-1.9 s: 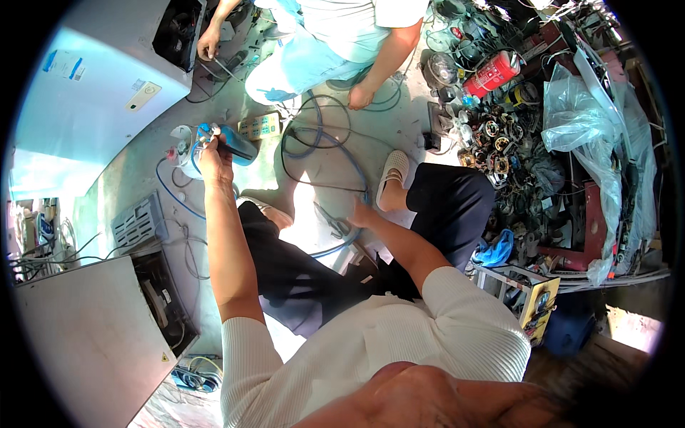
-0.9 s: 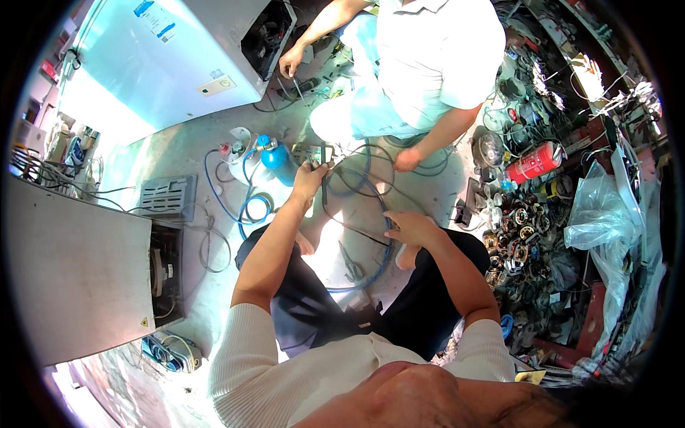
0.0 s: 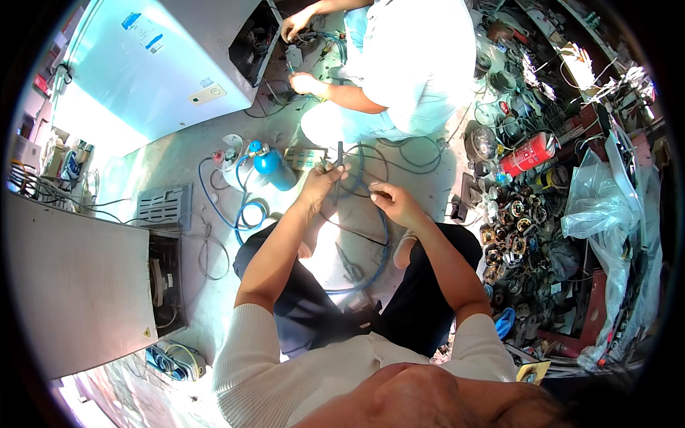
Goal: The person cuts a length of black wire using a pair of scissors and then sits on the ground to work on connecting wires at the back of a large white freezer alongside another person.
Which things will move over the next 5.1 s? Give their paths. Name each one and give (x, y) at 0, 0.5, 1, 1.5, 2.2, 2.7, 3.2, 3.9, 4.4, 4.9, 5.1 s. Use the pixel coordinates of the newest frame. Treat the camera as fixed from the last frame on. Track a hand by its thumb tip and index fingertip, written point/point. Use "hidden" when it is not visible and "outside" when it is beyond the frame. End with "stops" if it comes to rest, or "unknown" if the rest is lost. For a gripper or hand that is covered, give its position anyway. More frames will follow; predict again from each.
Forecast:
short black rubber hose: (339, 171) (363, 191) (388, 178) (386, 171) (377, 171) (381, 170) (382, 175) (379, 179) (376, 182) (389, 173) (393, 169)
small metal hose clamp: (329, 166) (354, 183) (349, 177) (338, 164) (354, 177) (361, 181) (362, 183) (361, 186) (357, 186) (366, 178) (368, 173)
left hand: (341, 168)/(331, 171) (369, 193)/(360, 190) (360, 176)/(358, 182) (346, 170)/(348, 165) (355, 175)/(363, 177) (365, 183)/(367, 188) (366, 187)/(370, 193) (365, 192)/(368, 198) (365, 196)/(366, 202) (363, 178)/(366, 179) (363, 173)/(363, 173)
right hand: (373, 199)/(372, 188) (376, 180)/(372, 180) (406, 163)/(402, 167) (390, 151)/(386, 153) (366, 172)/(365, 169) (368, 170)/(368, 170) (368, 180)/(367, 176) (365, 184)/(364, 181) (363, 187)/(361, 182) (372, 175)/(371, 174) (373, 170)/(373, 168)

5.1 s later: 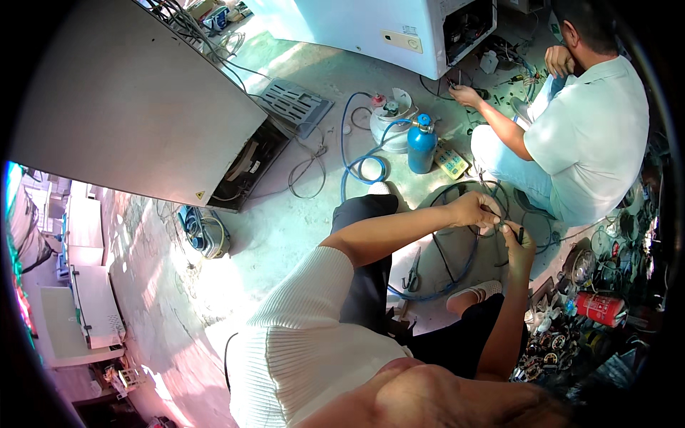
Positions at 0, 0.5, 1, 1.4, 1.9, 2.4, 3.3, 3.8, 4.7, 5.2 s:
short black rubber hose: (520, 236) (516, 230) (494, 228) (495, 233) (488, 244) (488, 239) (487, 246) stops
small metal hose clamp: (500, 223) (498, 213) (481, 207) (473, 181) hidden hidden hidden hidden hidden hidden
left hand: (497, 219)/(497, 219) (494, 212)/(494, 209) (481, 211)/(481, 207) (487, 189)/(484, 184) (381, 97)/(363, 87) (457, 192)/(457, 171) (457, 206)/(458, 187) (459, 219)/(459, 202) (458, 219)/(460, 205) (468, 214)/(480, 205)
right hand: (507, 225)/(506, 221) (503, 216)/(501, 213) (484, 217)/(482, 217) (489, 214)/(482, 215) (502, 209)/(493, 208) (502, 207)/(493, 203) (501, 210)/(492, 207) (496, 212)/(486, 210) stops

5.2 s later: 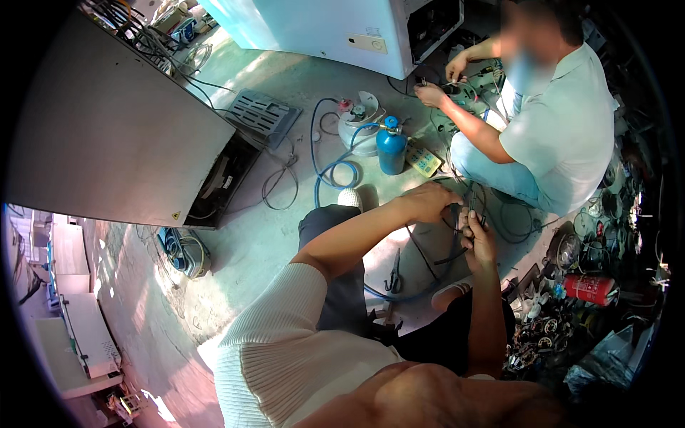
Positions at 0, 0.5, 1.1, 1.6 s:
left hand: (445, 214)/(456, 204) (464, 209)/(465, 205) (468, 193)/(466, 199) (465, 197)/(464, 198)

